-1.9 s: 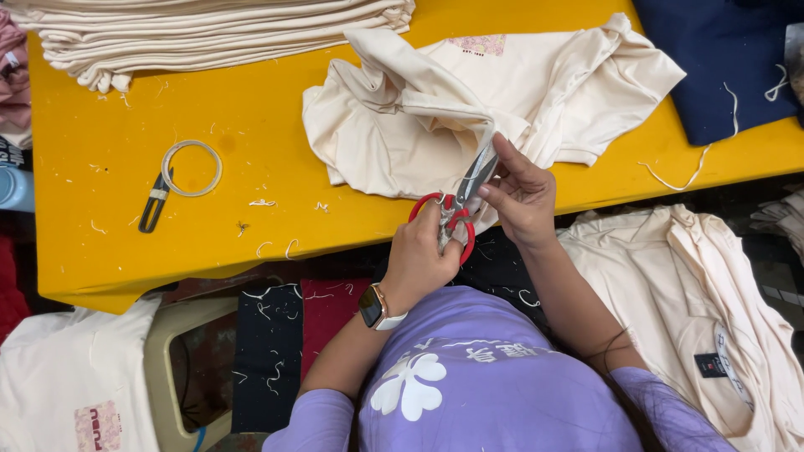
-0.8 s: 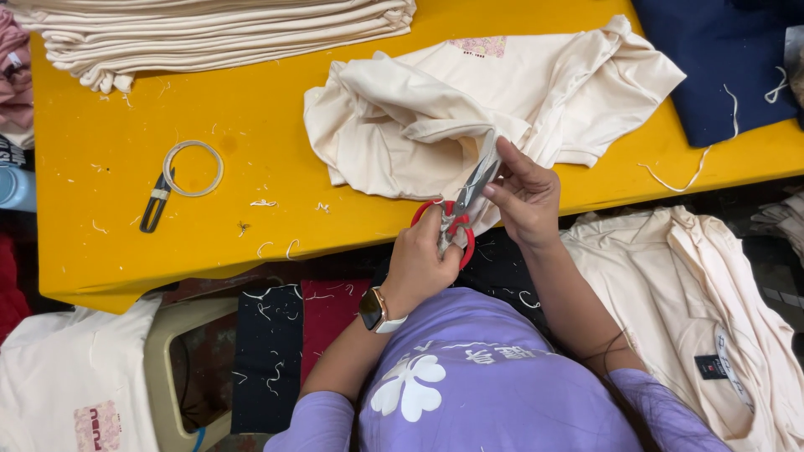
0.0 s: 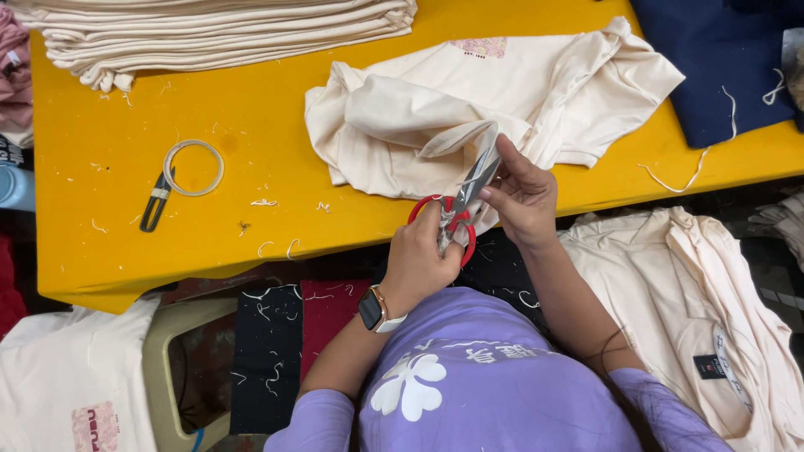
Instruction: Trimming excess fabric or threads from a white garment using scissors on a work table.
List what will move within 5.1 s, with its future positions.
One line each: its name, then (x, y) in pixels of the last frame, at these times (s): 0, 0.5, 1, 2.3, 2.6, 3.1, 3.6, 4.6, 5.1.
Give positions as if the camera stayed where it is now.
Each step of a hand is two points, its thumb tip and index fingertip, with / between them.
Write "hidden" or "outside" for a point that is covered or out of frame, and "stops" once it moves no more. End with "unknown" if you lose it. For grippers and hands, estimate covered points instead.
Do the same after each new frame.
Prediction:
right hand: (478, 193)/(503, 142) (484, 186)/(506, 141) (493, 181)/(508, 148) (479, 188)/(505, 137) (477, 189)/(504, 135) (474, 191)/(503, 133) (479, 186)/(505, 134) (483, 190)/(508, 135) (489, 180)/(510, 136)

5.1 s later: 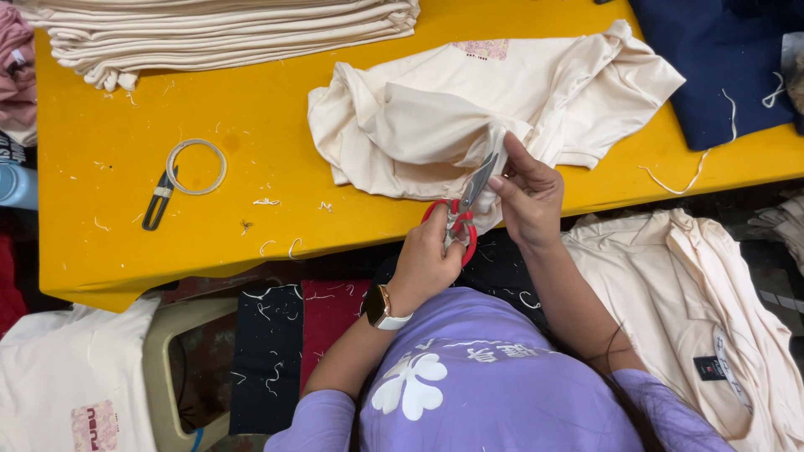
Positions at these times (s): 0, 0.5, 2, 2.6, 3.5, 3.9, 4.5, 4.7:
red-handled scissors: (462, 208) (468, 202) (473, 193) (421, 81) (464, 217) (468, 221) (475, 208) (475, 206)
left hand: (459, 245)/(460, 222) (462, 238)/(464, 215) (470, 228)/(472, 203) (467, 117)/(454, 94) (456, 250)/(456, 223) (456, 253)/(457, 230) (466, 244)/(466, 220) (464, 244)/(467, 221)
right hand: (491, 181)/(512, 137) (487, 187)/(511, 136) (485, 184)/(510, 140) (547, 188)/(548, 173) (509, 187)/(532, 135) (506, 186)/(541, 133) (501, 189)/(533, 139) (499, 191)/(530, 139)

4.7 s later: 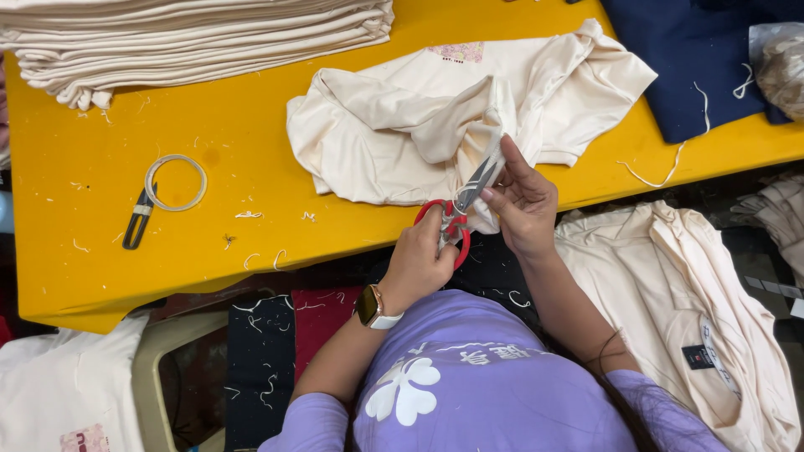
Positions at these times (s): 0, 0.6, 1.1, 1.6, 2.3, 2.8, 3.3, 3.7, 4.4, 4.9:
red-handled scissors: (457, 210) (352, 177) (444, 226) (443, 225) (450, 216) (454, 211) (458, 207) (429, 192) (430, 200) (449, 213)
left hand: (449, 248)/(450, 225) (356, 206)/(382, 180) (441, 262)/(436, 241) (434, 257)/(433, 234) (443, 252)/(445, 228) (449, 249)/(449, 227) (454, 245)/(455, 221) (457, 216)/(441, 189) (457, 224)/(437, 204) (449, 249)/(442, 225)
right hand: (481, 193)/(508, 141) (487, 183)/(508, 132) (485, 187)/(511, 135) (480, 186)/(511, 134) (479, 186)/(502, 143) (480, 188)/(502, 142) (479, 188)/(503, 137) (478, 188)/(498, 141) (479, 177)/(491, 139) (477, 185)/(490, 154)

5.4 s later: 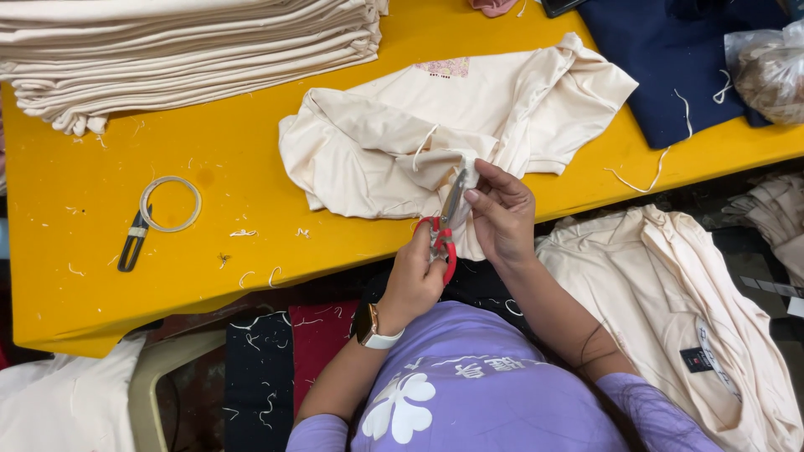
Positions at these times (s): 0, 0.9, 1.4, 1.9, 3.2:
red-handled scissors: (445, 223) (329, 172) (252, 137) (374, 198) (411, 212)
cream T-shirt with pink logo: (452, 132) (447, 129) (459, 63) (443, 96) (445, 116)
right hand: (467, 197)/(480, 163) (461, 252)/(444, 226) outside (444, 173)/(455, 165) (437, 217)/(453, 176)

